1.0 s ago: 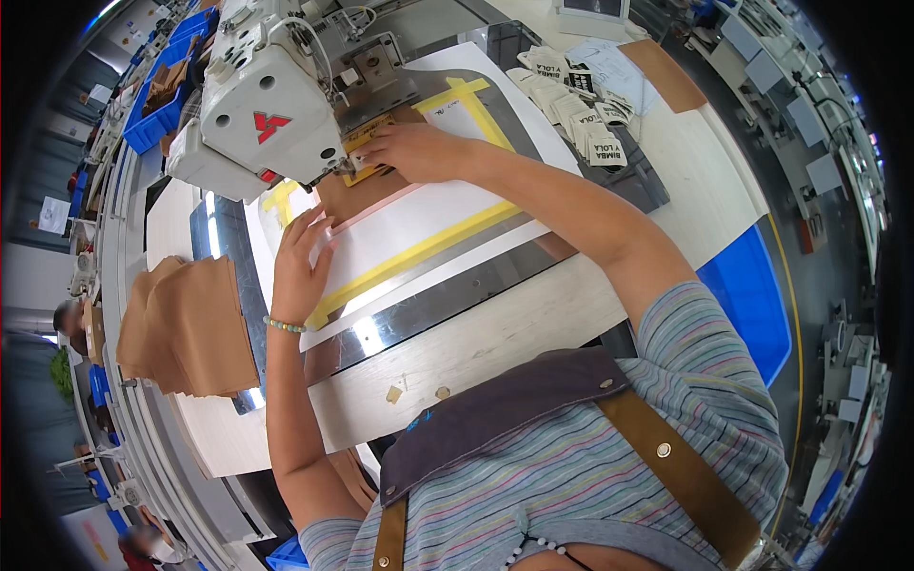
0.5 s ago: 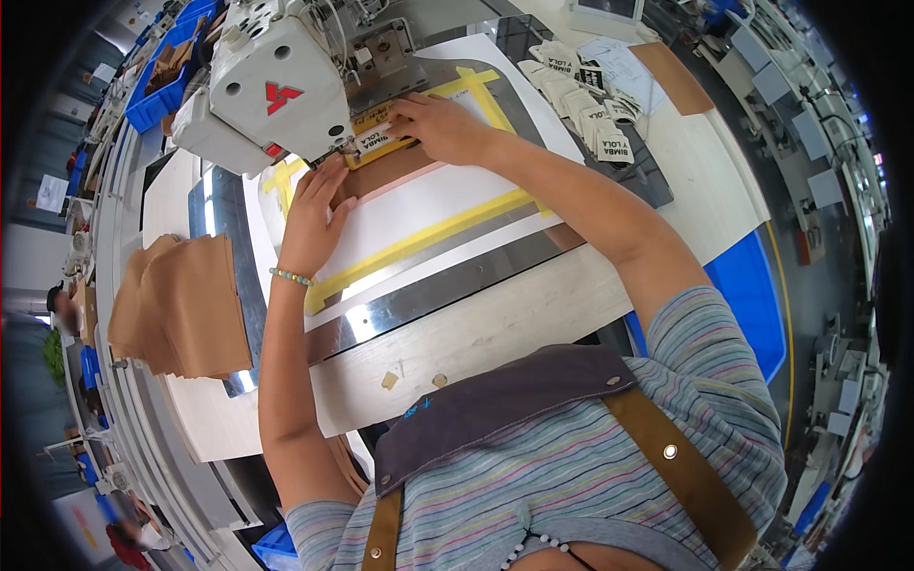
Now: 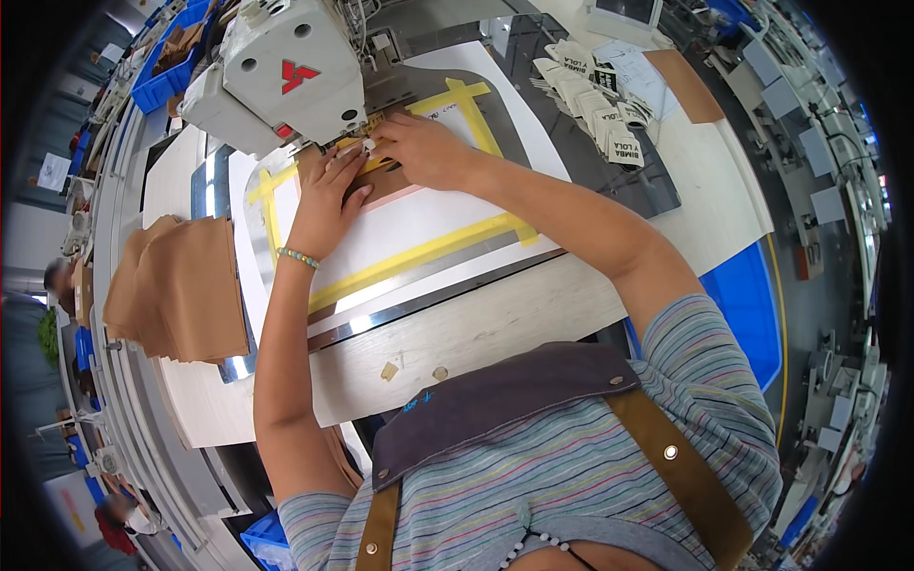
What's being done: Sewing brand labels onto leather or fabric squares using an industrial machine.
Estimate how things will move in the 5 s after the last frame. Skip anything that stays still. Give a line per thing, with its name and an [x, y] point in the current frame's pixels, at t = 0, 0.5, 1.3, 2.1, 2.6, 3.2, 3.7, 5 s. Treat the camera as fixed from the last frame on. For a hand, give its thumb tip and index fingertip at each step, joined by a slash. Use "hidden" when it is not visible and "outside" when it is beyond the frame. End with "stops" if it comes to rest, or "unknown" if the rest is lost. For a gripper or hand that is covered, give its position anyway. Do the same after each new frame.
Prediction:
brown fabric piece with white brand label: [374, 168] [382, 168] [381, 150] [380, 159] [377, 157] [303, 253] [233, 326] hidden
black thread snips: hidden [448, 116] [456, 106] [432, 143] [422, 198] [378, 165] [427, 157] [491, 148]
left hand: [365, 188]/[363, 156] [359, 191]/[362, 157] [351, 169]/[349, 148] [335, 186]/[333, 177] [330, 176]/[334, 167] [275, 294]/[253, 266] [213, 373]/[195, 356] [242, 303]/[236, 295]
right hand: [400, 156]/[375, 154] [451, 120]/[432, 114] [460, 107]/[440, 102] [428, 142]/[410, 134] [423, 184]/[419, 179] [378, 179]/[375, 162] [411, 172]/[406, 155] [475, 161]/[468, 146]

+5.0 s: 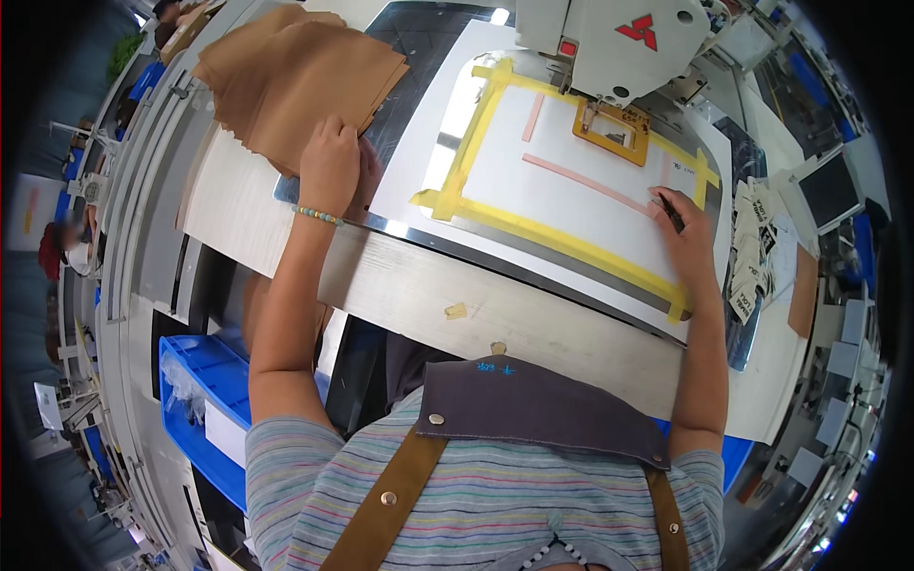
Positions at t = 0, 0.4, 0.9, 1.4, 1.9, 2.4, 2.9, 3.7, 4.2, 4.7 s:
plain brown fabric piece: [326, 94] [324, 92] [326, 94] [433, 100] [500, 117] [557, 127] [596, 142] [595, 146] [588, 144] [584, 145]
black thread snips: [671, 213] [668, 212] [666, 213] [592, 215] [542, 196] [596, 196] [651, 233] [641, 253] [647, 240] [642, 247]
left hand: [355, 140]/[355, 129] [344, 132]/[347, 127] [347, 137]/[346, 129] [482, 104]/[489, 96] [423, 186]/[439, 161] [480, 156]/[493, 140] [516, 162]/[536, 147] [512, 182]/[540, 155] stops
right hand: [653, 210]/[656, 194] [651, 207]/[652, 194] [650, 211]/[652, 197] [580, 220]/[578, 187] [561, 190]/[553, 179] [611, 189]/[607, 181] [664, 235]/[657, 206] [645, 241]/[643, 209] [658, 237]/[649, 190] [646, 238]/[643, 203]

